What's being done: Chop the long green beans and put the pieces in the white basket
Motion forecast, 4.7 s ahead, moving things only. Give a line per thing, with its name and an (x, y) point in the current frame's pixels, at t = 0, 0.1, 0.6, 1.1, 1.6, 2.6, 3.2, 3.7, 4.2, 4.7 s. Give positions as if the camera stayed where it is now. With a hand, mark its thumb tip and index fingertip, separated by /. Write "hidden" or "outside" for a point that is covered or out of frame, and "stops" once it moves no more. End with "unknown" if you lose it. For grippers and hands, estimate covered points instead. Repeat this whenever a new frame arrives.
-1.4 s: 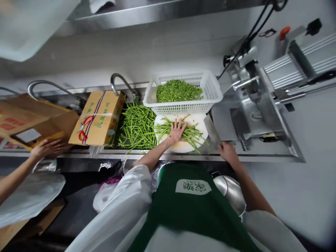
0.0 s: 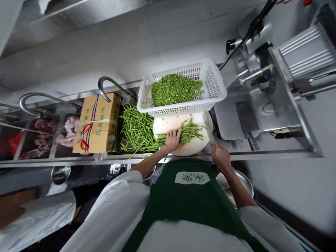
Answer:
bunch of long green beans: (182, 135) (182, 131) (182, 131) (184, 132) (184, 134) (183, 132) (183, 132) (184, 131) (184, 127) (181, 130)
left hand: (185, 142)/(181, 126) (186, 140)/(183, 124) (186, 130)/(182, 122) (187, 122)/(190, 123) (192, 127)/(190, 127) (167, 133)/(169, 133) (99, 207)/(101, 212) (177, 145)/(171, 130) (181, 137)/(181, 121) (176, 130)/(177, 127)

